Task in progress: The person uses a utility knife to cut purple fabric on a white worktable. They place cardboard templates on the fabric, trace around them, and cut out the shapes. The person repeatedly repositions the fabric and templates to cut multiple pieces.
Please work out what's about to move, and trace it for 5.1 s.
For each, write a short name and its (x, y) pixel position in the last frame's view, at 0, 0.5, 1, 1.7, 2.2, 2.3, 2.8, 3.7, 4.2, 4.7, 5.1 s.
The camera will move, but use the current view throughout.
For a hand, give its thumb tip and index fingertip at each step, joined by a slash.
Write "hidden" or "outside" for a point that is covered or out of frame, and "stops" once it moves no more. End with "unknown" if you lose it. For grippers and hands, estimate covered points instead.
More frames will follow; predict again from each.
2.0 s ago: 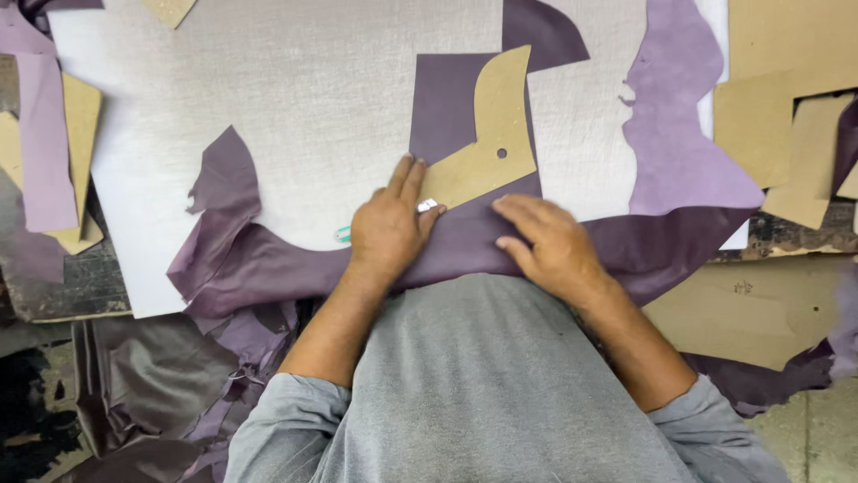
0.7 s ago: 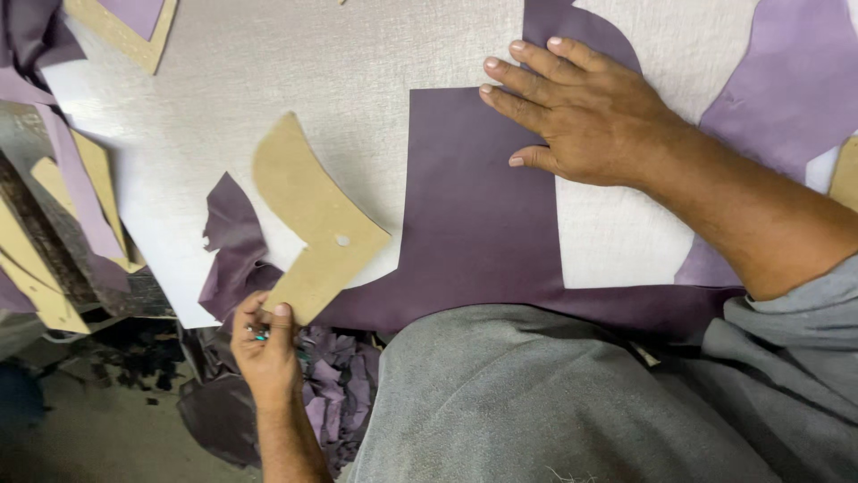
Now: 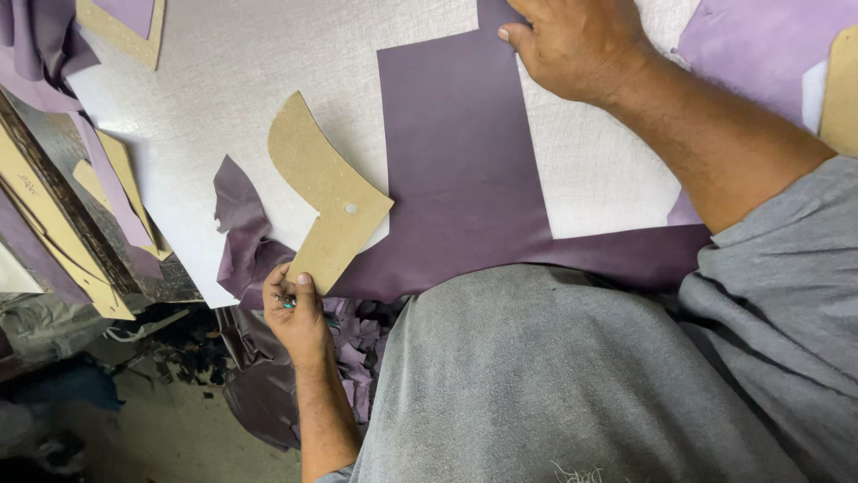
curved L-shaped cardboard template with hole: (341, 201) (353, 193) (476, 183) (482, 157) (492, 148) (494, 147) (500, 143) (502, 140) (504, 142) (498, 136) (496, 139)
teal utility knife: (287, 302) (296, 298) (376, 258) (384, 224) (397, 212) (403, 212) (412, 222) (408, 240) (403, 240) (388, 237) (412, 252)
large dark purple fabric sheet: (469, 228) (470, 226) (473, 245) (486, 233) (496, 234) stops
left hand: (300, 275)/(289, 266) (308, 268)/(297, 259) (392, 240)/(386, 226) (403, 201)/(397, 200) (414, 190)/(402, 189) (418, 191)/(404, 189) (426, 202)/(397, 189) (429, 224)/(388, 191) (425, 223)/(402, 192) (407, 219)/(403, 201) (424, 232)/(414, 204)
right hand: (504, 36)/(528, 22) (524, 11)/outside (539, 6)/outside (533, 5)/(525, 8) (527, 71)/(525, 28) (536, 103)/(526, 24) (550, 148)/(531, 18) (554, 155)/(528, 37) unknown

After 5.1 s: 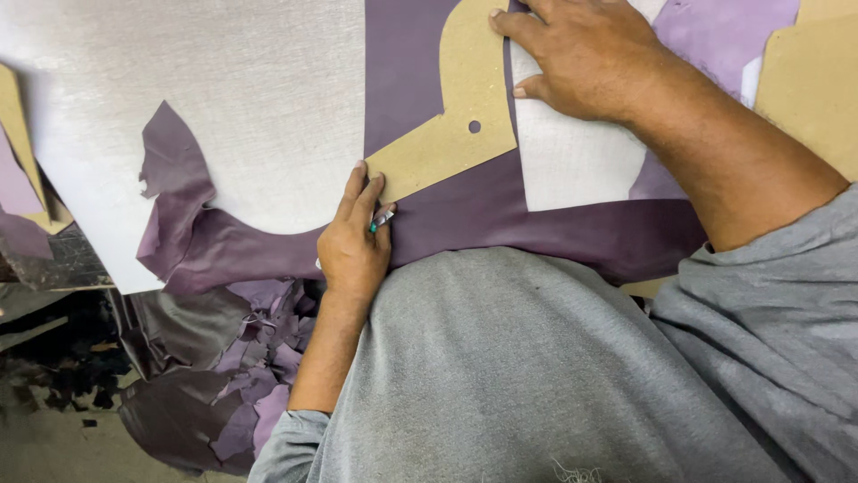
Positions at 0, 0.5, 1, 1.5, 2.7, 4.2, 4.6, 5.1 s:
curved L-shaped cardboard template with hole: (466, 115) (470, 117) (479, 108) (488, 83) (474, 116) (446, 128) (442, 135) (446, 136)
teal utility knife: (374, 227) (378, 226) (384, 233) (382, 250) (376, 218) outside outside (414, 94)
left hand: (387, 208)/(379, 176) (388, 209)/(381, 179) (403, 216)/(395, 193) (472, 248)/(476, 226) (398, 205)/(382, 175) (462, 6)/outside (438, 12)/outside (424, 97)/(417, 71)
right hand: (512, 100)/(498, 18) (522, 139)/(500, 20) (531, 132)/outside (552, 118)/outside (523, 148)/outside (474, 115)/(454, 69) (474, 120)/(451, 71) (478, 111)/(469, 62)

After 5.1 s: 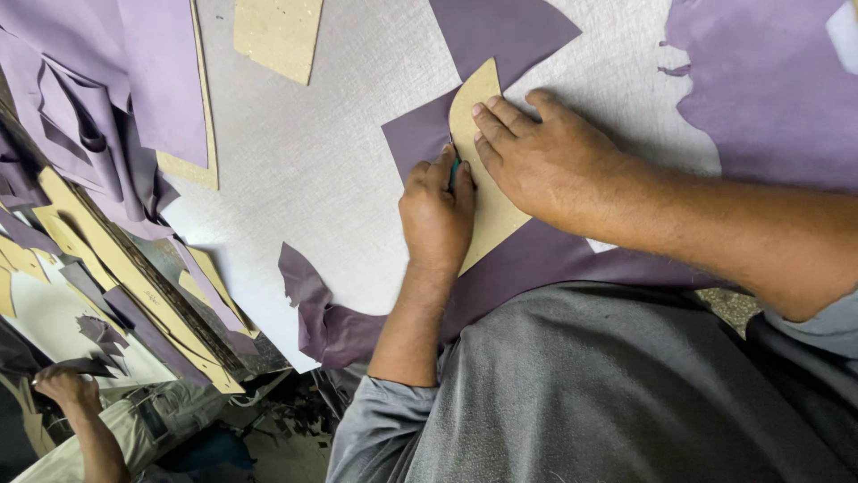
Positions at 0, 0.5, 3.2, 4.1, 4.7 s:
curved L-shaped cardboard template with hole: (488, 204) (494, 211) hidden (508, 170) (462, 246)
teal utility knife: (454, 169) (468, 208) (388, 258) (443, 149) (482, 117)
left hand: (464, 168)/(451, 148) (475, 219)/(468, 200) (442, 286)/(452, 269) (442, 159)/(447, 144) (540, 188)/(552, 178)

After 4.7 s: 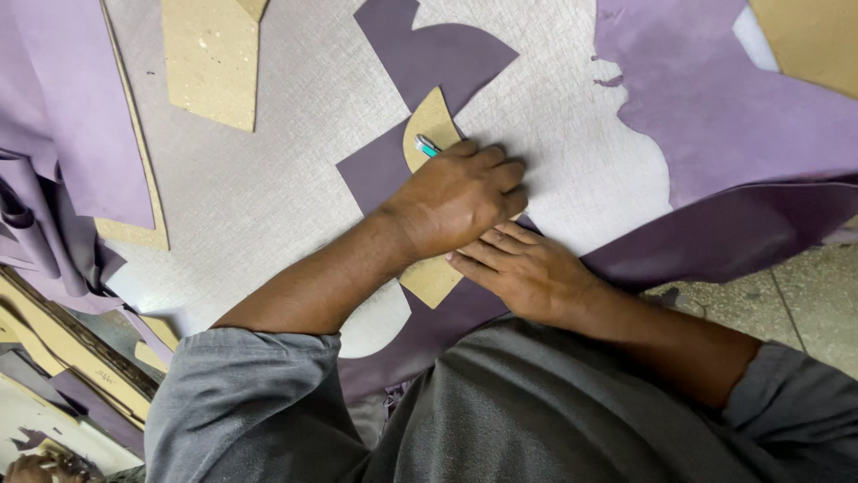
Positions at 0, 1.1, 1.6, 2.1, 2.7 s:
curved L-shaped cardboard template with hole: (432, 275) (455, 200) (465, 209) (484, 209) (477, 211)
teal utility knife: (430, 149) (334, 160) (424, 300) (448, 298) (422, 256)
dark purple fabric offcut: hidden (434, 44) (434, 44) (432, 36) (452, 44)
left hand: (496, 209)/(506, 198) (373, 158)/(343, 134) (430, 295)/(409, 265) (456, 288)/(426, 253) (446, 277)/(413, 248)
right hand: (483, 280)/(453, 251) (473, 274)/(458, 238) (488, 271)/(473, 234) (441, 72)/(448, 3) (494, 63)/(500, 50)

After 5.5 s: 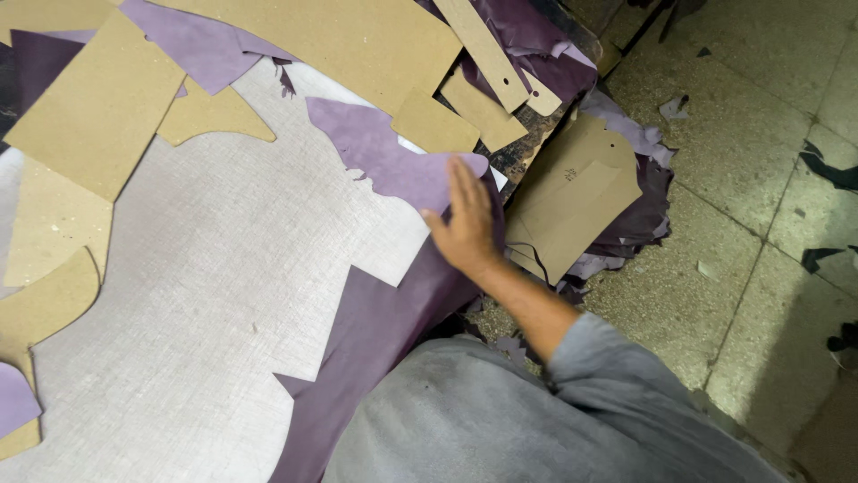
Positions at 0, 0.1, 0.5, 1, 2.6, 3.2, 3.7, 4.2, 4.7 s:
large dark purple fabric sheet: (375, 329) (375, 329) (353, 353) (296, 357) (203, 330) (290, 321) (300, 308) (253, 372) (208, 436)
right hand: (425, 209)/(457, 156) (474, 199)/(526, 152) (474, 222)/(496, 170) (414, 163)/(428, 138) (425, 167)/(426, 167) (438, 238)/(425, 210) (342, 388)/(290, 332) outside outside

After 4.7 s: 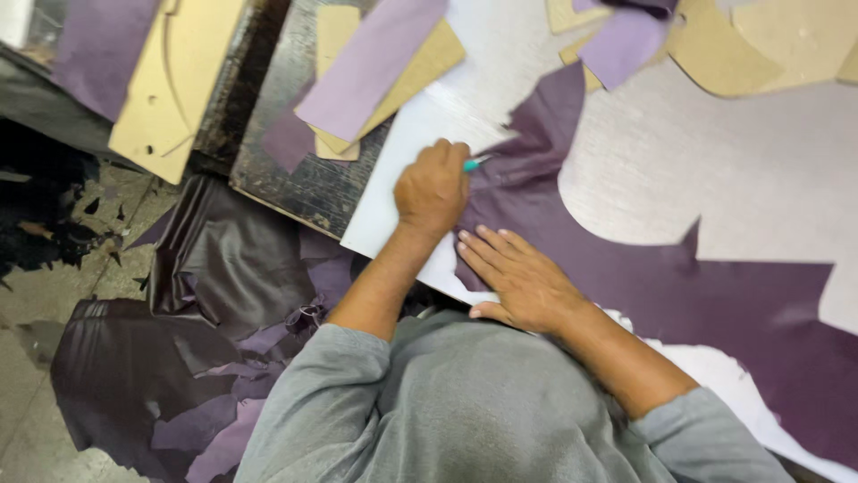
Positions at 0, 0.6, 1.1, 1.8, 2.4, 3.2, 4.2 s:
teal utility knife: (472, 164) (509, 156) (494, 137) (456, 278) (453, 278) (476, 318) (477, 319)
large dark purple fabric sheet: (684, 302) (692, 289) (701, 291) (697, 302) (647, 284) (683, 294) (659, 287)
left hand: (466, 167)/(463, 159) (501, 150)/(496, 145) (507, 124)/(482, 127) (470, 269)/(471, 235) (475, 257)/(470, 238) (484, 306)/(477, 279) (486, 306)/(483, 277)
right hand: (467, 317)/(463, 243) (476, 268)/(472, 215) (473, 266)/(470, 213) (512, 181)/(544, 123) (630, 331)/(677, 288) (734, 360)/(785, 341) (641, 290)/(692, 240)

